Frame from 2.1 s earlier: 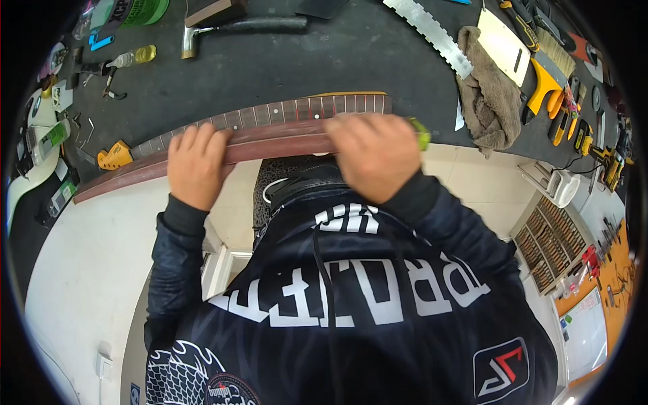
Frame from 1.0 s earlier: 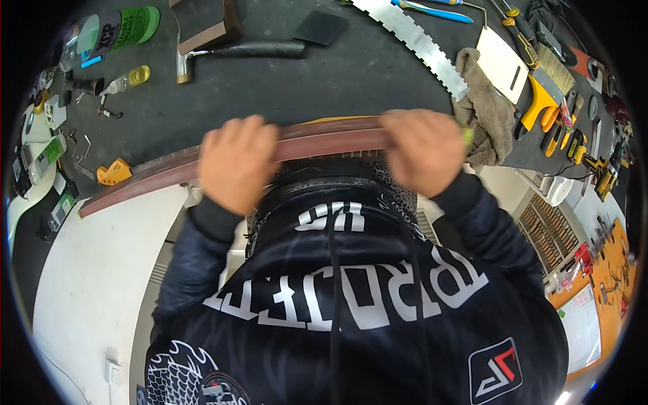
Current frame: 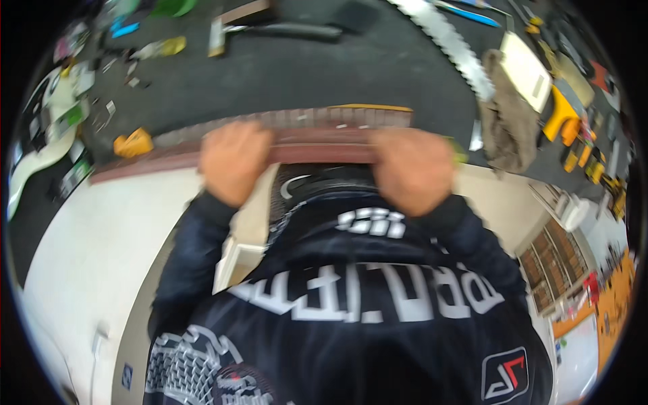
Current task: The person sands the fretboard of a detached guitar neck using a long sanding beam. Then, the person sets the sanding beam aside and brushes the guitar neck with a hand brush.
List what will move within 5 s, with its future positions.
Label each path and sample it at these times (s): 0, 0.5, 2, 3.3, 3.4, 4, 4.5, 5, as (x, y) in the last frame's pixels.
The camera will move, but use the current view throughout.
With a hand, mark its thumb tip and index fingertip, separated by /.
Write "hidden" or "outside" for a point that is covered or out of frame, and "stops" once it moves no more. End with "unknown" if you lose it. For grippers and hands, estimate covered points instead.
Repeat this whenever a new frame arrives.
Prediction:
long reddish-brown sanding beam: (283, 146) (263, 157) (281, 125) (297, 152) (305, 151) (309, 142) (285, 132) (292, 122)
left hand: (269, 147)/(268, 139) (314, 160)/(321, 137) (251, 135)/(257, 106) (282, 157)/(285, 134) (301, 158)/(307, 135) (288, 153)/(293, 128) (255, 148)/(260, 118) (268, 139)/(273, 109)
right hand: (388, 156)/(378, 134) (432, 166)/(424, 141) (373, 135)/(362, 111) (404, 164)/(394, 140) (422, 166)/(414, 142) (414, 157)/(404, 130) (378, 143)/(367, 121) (390, 132)/(385, 109)

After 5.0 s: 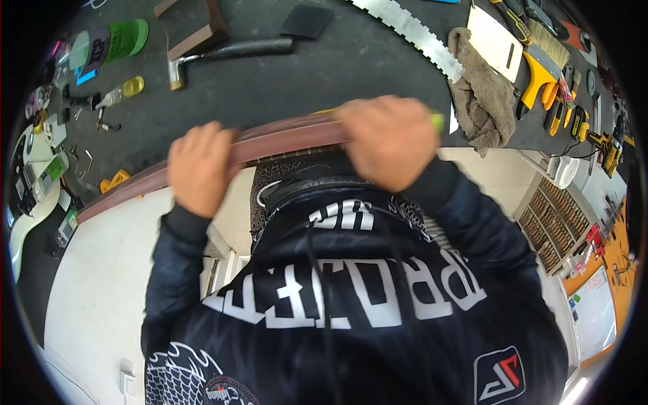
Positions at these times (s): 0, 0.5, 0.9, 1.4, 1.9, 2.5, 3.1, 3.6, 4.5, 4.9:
long reddish-brown sanding beam: (263, 141) (282, 153) (288, 154) (316, 145) (355, 133) (382, 138) (358, 143) (327, 150) (290, 146) (289, 150)
left hand: (244, 160)/(243, 130) (277, 161)/(282, 135) (294, 156)/(293, 146) (196, 181)/(181, 152) (299, 149)/(299, 131) (300, 151)/(303, 130) (263, 169)/(262, 139) (253, 171)/(245, 151) (153, 191)/(133, 167) (262, 163)/(252, 134)
right hand: (363, 132)/(353, 111) (400, 146)/(390, 129) (415, 148)/(404, 127) (503, 145)/(505, 126) (507, 147)/(522, 121) (465, 147)/(455, 123) (446, 145)/(430, 119) (444, 146)/(425, 121) (447, 146)/(439, 121) (407, 150)/(397, 126)

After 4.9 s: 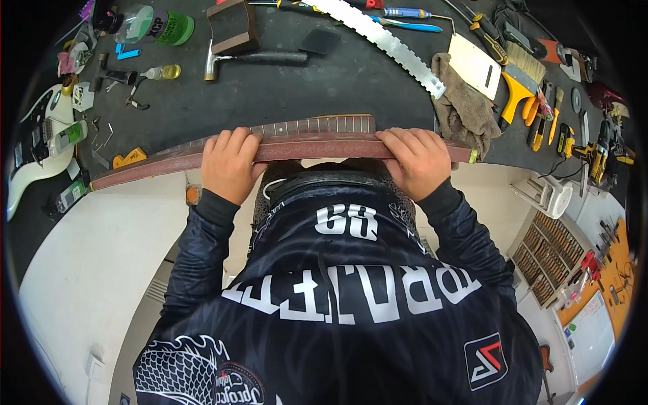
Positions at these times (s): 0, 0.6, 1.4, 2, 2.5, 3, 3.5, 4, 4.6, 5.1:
long reddish-brown sanding beam: (291, 148) (299, 164) (284, 161) (299, 141) (280, 137) (281, 149) (300, 162) (313, 155) (281, 149) (283, 143)
left hand: (266, 161)/(261, 132) (263, 176)/(266, 148) (245, 175)/(243, 148) (254, 160)/(254, 131) (227, 156)/(229, 131) (233, 164)/(231, 140) (260, 173)/(263, 148) (280, 169)/(285, 143) (231, 167)/(229, 142) (238, 160)/(237, 134)
right hand: (393, 156)/(384, 132) (397, 162)/(386, 142) (376, 158)/(362, 139) (388, 141)/(377, 120) (360, 135)/(344, 114) (362, 150)/(347, 132) (395, 162)/(381, 142) (415, 154)/(403, 135) (358, 146)/(344, 127) (374, 144)/(357, 123)

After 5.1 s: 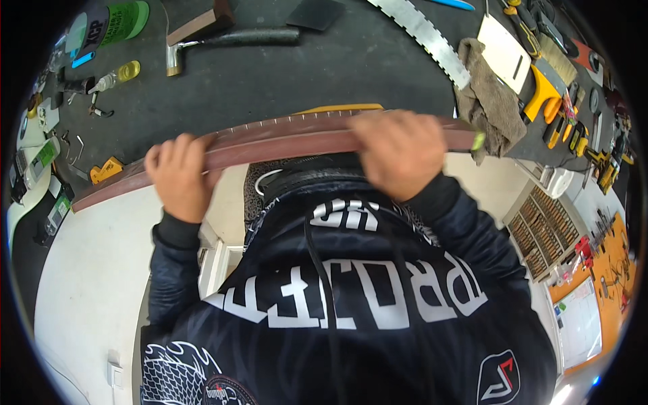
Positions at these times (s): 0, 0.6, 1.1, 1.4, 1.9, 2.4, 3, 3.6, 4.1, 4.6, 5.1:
long reddish-brown sanding beam: (275, 141) (300, 127) (273, 145) (302, 151) (279, 158) (263, 151) (304, 132) (267, 128) (263, 135) (286, 144) (299, 151)
left hand: (224, 159)/(218, 132) (256, 142)/(255, 115) (220, 158)/(217, 136) (261, 160)/(264, 134) (235, 168)/(235, 145) (211, 168)/(206, 143) (262, 151)/(262, 123) (207, 149)/(205, 123) (205, 157)/(204, 134) (250, 154)/(251, 132) (264, 160)/(269, 135)
right hand: (386, 140)/(368, 117) (420, 127)/(406, 102) (373, 142)/(360, 125) (417, 154)/(407, 135) (391, 159)/(374, 137) (360, 149)/(342, 129) (422, 131)/(409, 109) (360, 122)/(346, 101) (358, 137)/(344, 118) (410, 147)/(397, 127) (419, 158)/(409, 138)

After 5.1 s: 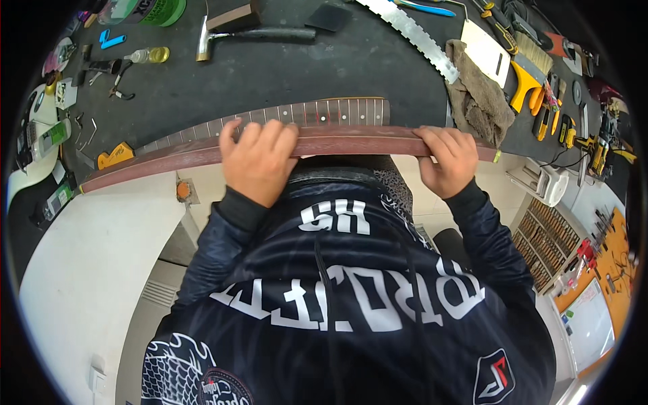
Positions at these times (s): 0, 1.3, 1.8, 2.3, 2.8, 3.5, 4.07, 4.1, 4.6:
long reddish-brown sanding beam: (309, 141) (306, 124) (273, 120) (279, 132) (301, 140) (278, 142) (298, 187) (298, 192) (297, 176)
left hand: (275, 153)/(282, 125) (254, 140)/(256, 116) (215, 143)/(216, 116) (228, 148)/(233, 124) (255, 155)/(261, 128) (222, 159)/(226, 133) (243, 183)/(251, 157) (249, 189)/(259, 165) (257, 180)/(264, 159)
right hand: (421, 150)/(411, 128) (404, 126)/(393, 104) (360, 120)/(345, 97) (379, 132)/(366, 111) (404, 143)/(392, 121) (370, 146)/(353, 124) (392, 191)/(385, 171) (397, 202)/(392, 182) (404, 186)/(399, 167)

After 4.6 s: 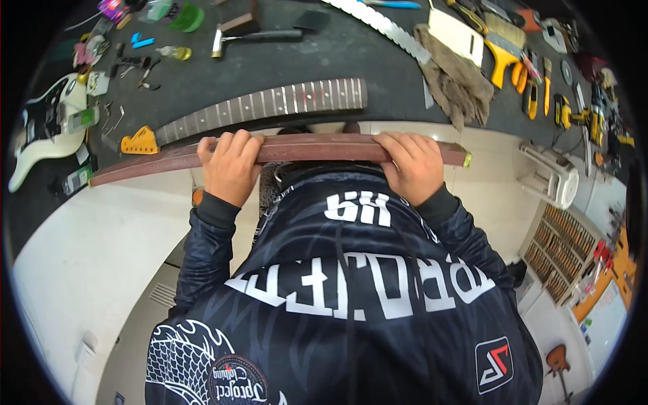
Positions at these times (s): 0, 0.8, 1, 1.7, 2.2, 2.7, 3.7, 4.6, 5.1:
long reddish-brown sanding beam: (289, 148) (282, 119) (296, 121) (281, 128) (264, 128) (277, 124) (304, 102) (303, 107) (280, 123)
left hand: (256, 157)/(261, 135) (258, 133)/(260, 110) (294, 130)/(294, 106) (246, 143)/(252, 117) (227, 140)/(229, 122) (231, 144)/(234, 117) (275, 121)/(277, 96) (272, 123)/(276, 102) (230, 140)/(237, 115)
right hand: (389, 157)/(379, 134) (382, 117)/(370, 95) (411, 118)/(401, 95) (372, 128)/(359, 106) (346, 125)/(330, 105) (350, 122)/(337, 104) (397, 96)/(387, 78) (400, 104)/(386, 84) (354, 121)/(341, 102)

